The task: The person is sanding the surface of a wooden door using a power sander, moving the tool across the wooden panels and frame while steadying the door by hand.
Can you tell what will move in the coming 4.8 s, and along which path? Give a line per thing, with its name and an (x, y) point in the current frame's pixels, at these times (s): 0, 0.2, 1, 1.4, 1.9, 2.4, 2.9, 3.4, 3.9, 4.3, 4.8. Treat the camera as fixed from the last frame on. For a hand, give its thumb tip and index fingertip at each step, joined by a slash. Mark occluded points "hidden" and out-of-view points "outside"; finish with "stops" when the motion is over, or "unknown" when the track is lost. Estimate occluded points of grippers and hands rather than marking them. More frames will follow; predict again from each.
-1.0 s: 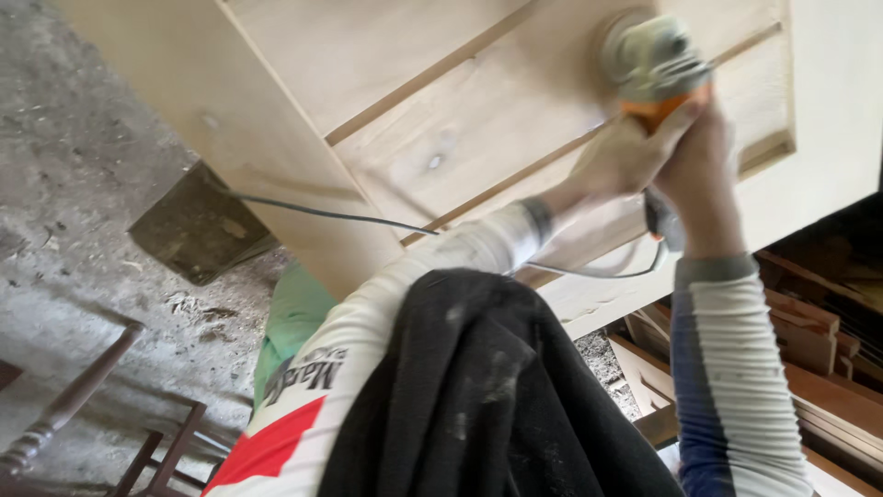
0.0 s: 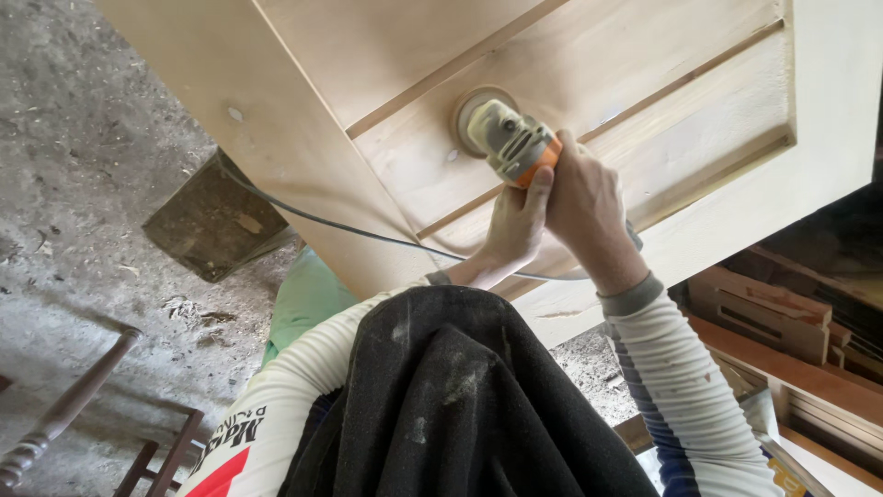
orange and grey corded power sander: (521, 149) (565, 126) (753, 56) (584, 139) (472, 172) (554, 130) (680, 79) (763, 52) (510, 184) (450, 204) (615, 105)
left hand: (543, 174)/(547, 155) (591, 151)/(594, 137) (789, 73)/(740, 129) (604, 162)/(594, 182) (490, 193)/(494, 176) (576, 155)/(565, 146) (713, 100)/(678, 104) (795, 78)/(734, 128) (526, 217)/(539, 206) (468, 232)/(482, 202) (646, 125)/(624, 136)
right hand: (532, 165)/(552, 158) (569, 147)/(592, 140) (752, 54)/(738, 50) (570, 174)/(598, 145) (487, 193)/(508, 181) (558, 153)/(584, 145) (662, 113)/(701, 74) (717, 83)/(743, 62) (508, 212)/(537, 197) (472, 227)/(492, 205) (614, 133)/(641, 113)

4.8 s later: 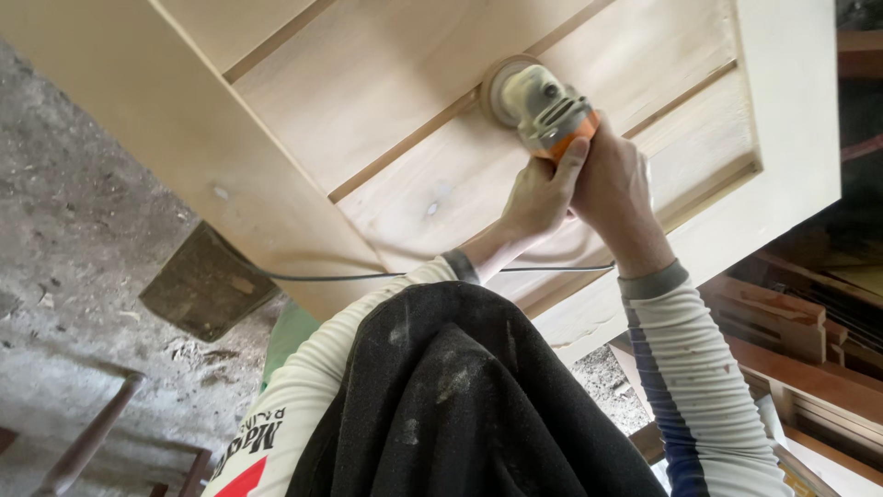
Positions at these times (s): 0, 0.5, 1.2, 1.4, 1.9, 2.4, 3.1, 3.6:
orange and grey corded power sander: (555, 121) (696, 91) (506, 137) (492, 160) (499, 166) (478, 147) (395, 141) (450, 178)
left hand: (580, 139)/(571, 149) (729, 108)/(676, 148) (521, 154)/(523, 187) (507, 176)/(505, 188) (517, 200)/(515, 222) (491, 161)/(500, 184) (403, 152)/(426, 175) (463, 194)/(477, 204)
right hand: (556, 148)/(579, 127) (667, 119)/(691, 102) (503, 165)/(527, 157) (497, 189)/(515, 172) (503, 195)/(522, 184) (492, 174)/(511, 157) (400, 171)/(427, 153) (464, 204)/(479, 188)

